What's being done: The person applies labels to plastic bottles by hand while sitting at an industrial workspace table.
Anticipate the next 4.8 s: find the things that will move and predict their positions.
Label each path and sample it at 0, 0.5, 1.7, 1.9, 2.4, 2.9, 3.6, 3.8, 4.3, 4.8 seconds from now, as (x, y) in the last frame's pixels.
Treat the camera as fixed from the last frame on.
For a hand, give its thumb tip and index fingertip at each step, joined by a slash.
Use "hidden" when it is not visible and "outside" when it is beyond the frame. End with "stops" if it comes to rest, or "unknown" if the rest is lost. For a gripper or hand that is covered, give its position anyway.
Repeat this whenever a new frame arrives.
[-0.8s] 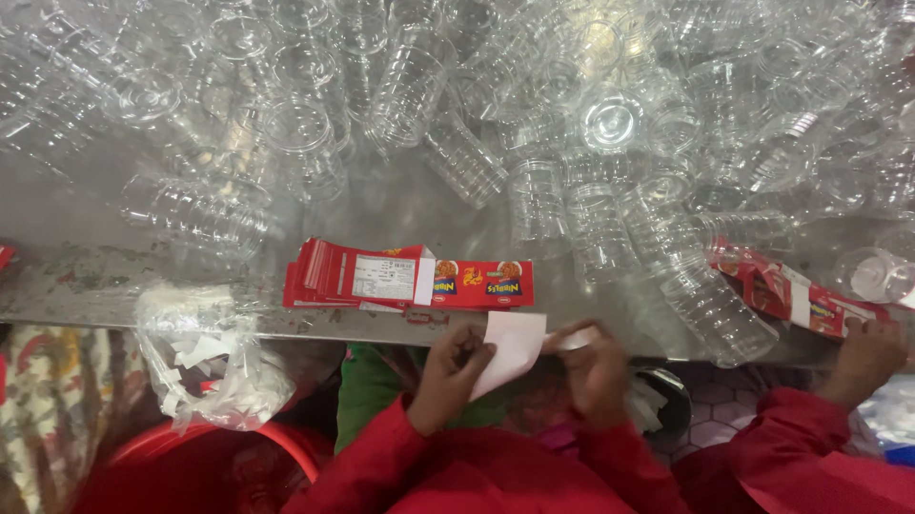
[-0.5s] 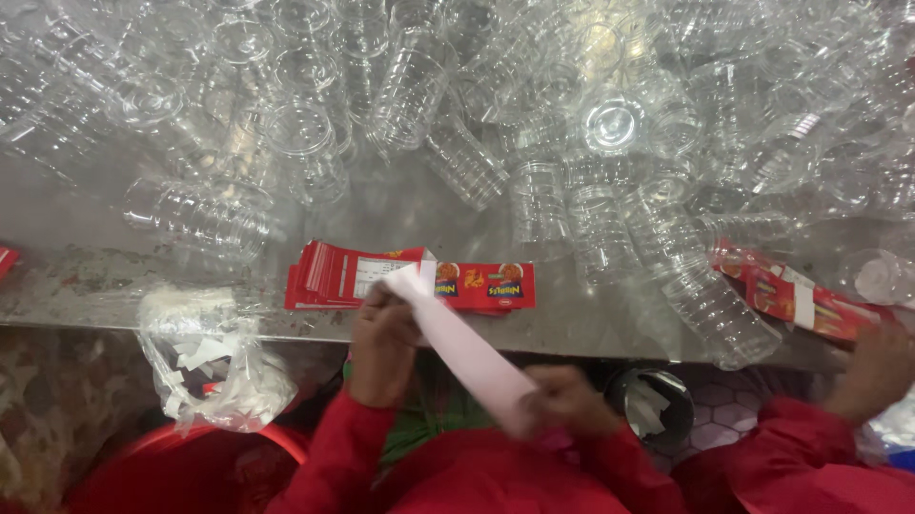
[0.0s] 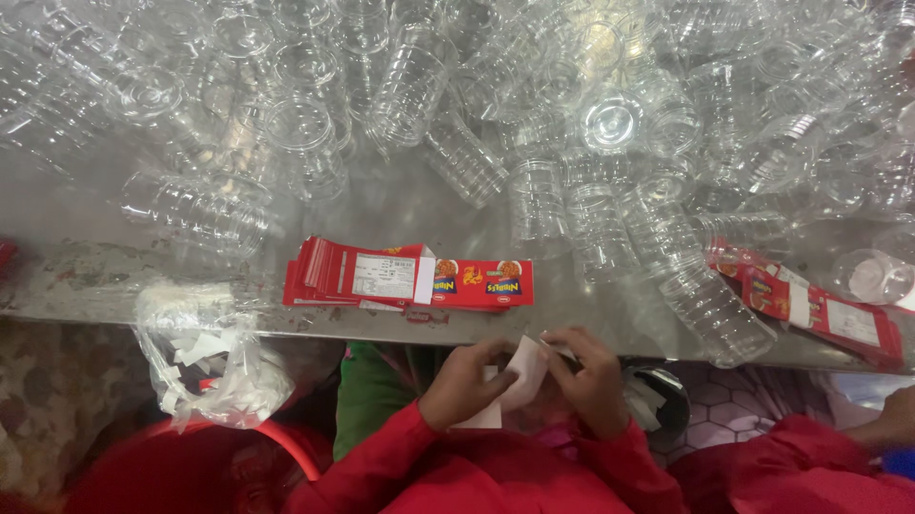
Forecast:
red Nibbles label: (520, 374) (515, 373) (586, 410) (612, 363) (762, 343) (664, 348) (533, 407) (507, 390) (503, 346) (489, 300)
clear plastic bottle: (465, 160) (465, 160) (465, 160) (465, 160) (426, 158) (432, 175) (489, 388) (489, 392) (505, 368) (484, 292)
left hand: (517, 375)/(514, 361) (505, 368)/(506, 346) (584, 360)/(609, 347) (535, 236)/(518, 181) (430, 203)/(401, 168) (465, 233)/(429, 182) (485, 380)/(498, 350) (469, 360)/(475, 358) (480, 326)/(471, 318) (468, 322)/(464, 305)
right hand: (549, 348)/(548, 337) (577, 348)/(562, 339) (602, 379)/(590, 373) (653, 336)/(631, 331) (748, 356)/(746, 340) (676, 348)/(669, 337) (542, 395)/(554, 399) (537, 371)/(534, 361) (526, 369)/(522, 334) (540, 378)/(535, 352)

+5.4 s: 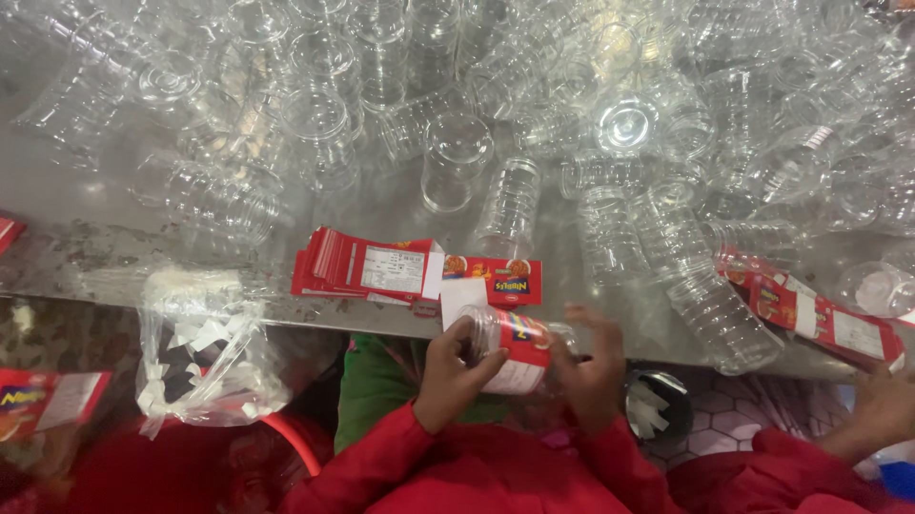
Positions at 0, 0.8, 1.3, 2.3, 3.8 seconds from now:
red Nibbles label: hidden (574, 324) (494, 383) (511, 388) (512, 389)
left hand: (504, 353)/(495, 337) (345, 384)/(322, 382) (491, 333)/(510, 342) (508, 371)/(513, 351) (519, 378)/(521, 365)
right hand: (552, 334)/(574, 316) (595, 332)/(586, 329) (522, 420)/(519, 423) (546, 362)/(550, 336) (532, 371)/(528, 356)

